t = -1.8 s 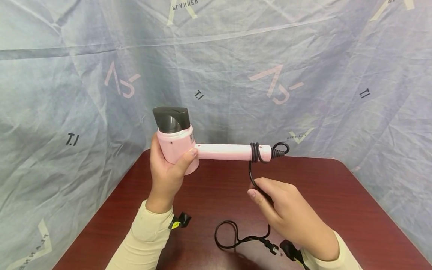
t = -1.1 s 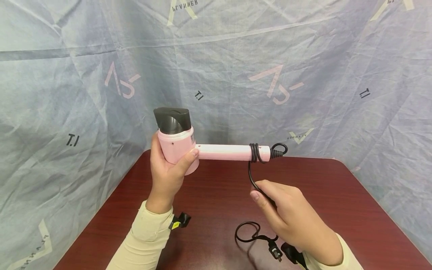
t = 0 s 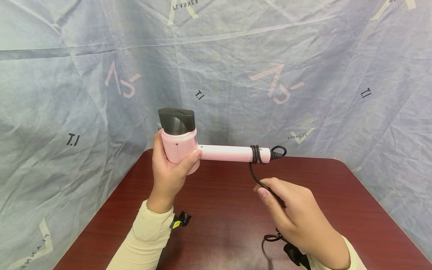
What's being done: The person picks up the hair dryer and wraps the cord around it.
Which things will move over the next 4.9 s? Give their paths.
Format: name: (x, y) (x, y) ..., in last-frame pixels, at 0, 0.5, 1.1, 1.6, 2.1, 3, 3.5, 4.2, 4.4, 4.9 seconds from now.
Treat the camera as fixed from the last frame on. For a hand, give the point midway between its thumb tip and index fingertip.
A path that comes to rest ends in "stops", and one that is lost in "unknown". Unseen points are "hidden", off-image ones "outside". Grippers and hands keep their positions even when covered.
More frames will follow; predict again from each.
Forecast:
pink hair dryer with black cord: (205, 152) (209, 155) (211, 157) (213, 160) (214, 162) (216, 168) (215, 169) (215, 172) stops
left hand: (188, 139) (192, 142) (195, 143) (198, 145) (200, 147) (202, 150) (201, 151) stops
right hand: (259, 192) (264, 188) (269, 186) (271, 181) (270, 180) (272, 178) (272, 178) (274, 180) (274, 181) (274, 184)

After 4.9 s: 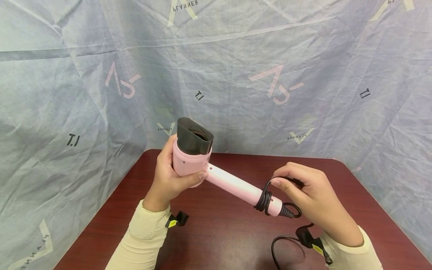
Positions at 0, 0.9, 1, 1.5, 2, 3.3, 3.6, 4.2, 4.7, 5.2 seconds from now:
pink hair dryer with black cord: (213, 174) (209, 171) (210, 172) (209, 170) (209, 169) (208, 162) (207, 161) (207, 158) (205, 155) (204, 154)
left hand: (199, 154) (196, 152) (196, 152) (196, 152) (194, 151) (191, 145) (191, 144) (190, 143) (187, 141) (186, 140)
right hand: (273, 184) (267, 181) (267, 181) (266, 179) (263, 180) (264, 189) (256, 184) (252, 185) (250, 189) (255, 197)

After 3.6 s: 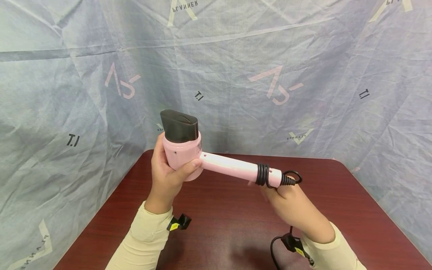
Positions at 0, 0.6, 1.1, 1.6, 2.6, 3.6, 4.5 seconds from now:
pink hair dryer with black cord: (207, 161) (206, 159) (205, 156) (203, 154) (203, 153) (204, 153) (212, 160)
right hand: (256, 184) (251, 185) (250, 189) (254, 197) (259, 201) (258, 202) (265, 191)

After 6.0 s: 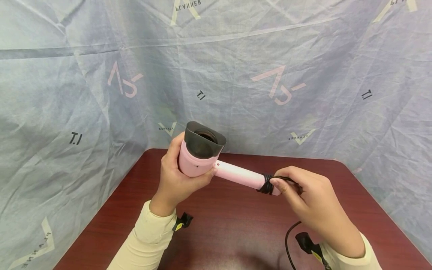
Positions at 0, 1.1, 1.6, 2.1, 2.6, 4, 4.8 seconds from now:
pink hair dryer with black cord: (221, 170) (221, 176) (221, 177) (219, 178) (217, 177) (213, 169) (212, 164)
left hand: (205, 152) (206, 156) (207, 157) (206, 158) (203, 157) (198, 151) (195, 147)

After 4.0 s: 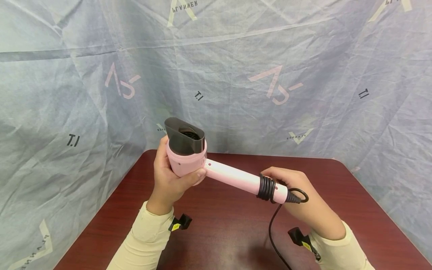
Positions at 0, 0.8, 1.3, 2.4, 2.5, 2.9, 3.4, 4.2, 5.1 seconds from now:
pink hair dryer with black cord: (211, 170) (209, 164) (208, 162) (204, 155) stops
left hand: (195, 152) (192, 147) (190, 146) (186, 140) (185, 140) (183, 139) (183, 139) (184, 140) (186, 141)
right hand: (262, 185) (268, 188) (257, 186) (255, 193) (255, 194) (254, 197) (256, 198) stops

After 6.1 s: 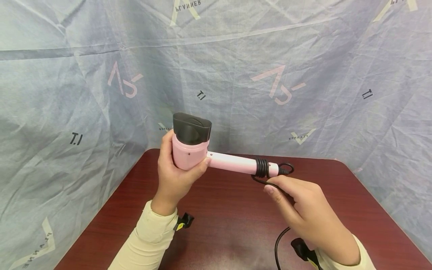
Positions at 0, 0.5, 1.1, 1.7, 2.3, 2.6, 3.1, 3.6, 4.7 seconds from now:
pink hair dryer with black cord: (214, 160) (216, 161) (217, 164) (219, 167) (222, 170) (222, 173) (222, 176) (222, 177) (218, 177)
left hand: (197, 144) (199, 145) (201, 147) (203, 150) (206, 153) (206, 155) (207, 157) (207, 157) (203, 157)
right hand: (267, 191) (269, 188) (271, 185) (272, 185) (273, 185) (275, 184) (277, 185) (279, 186) (278, 182)

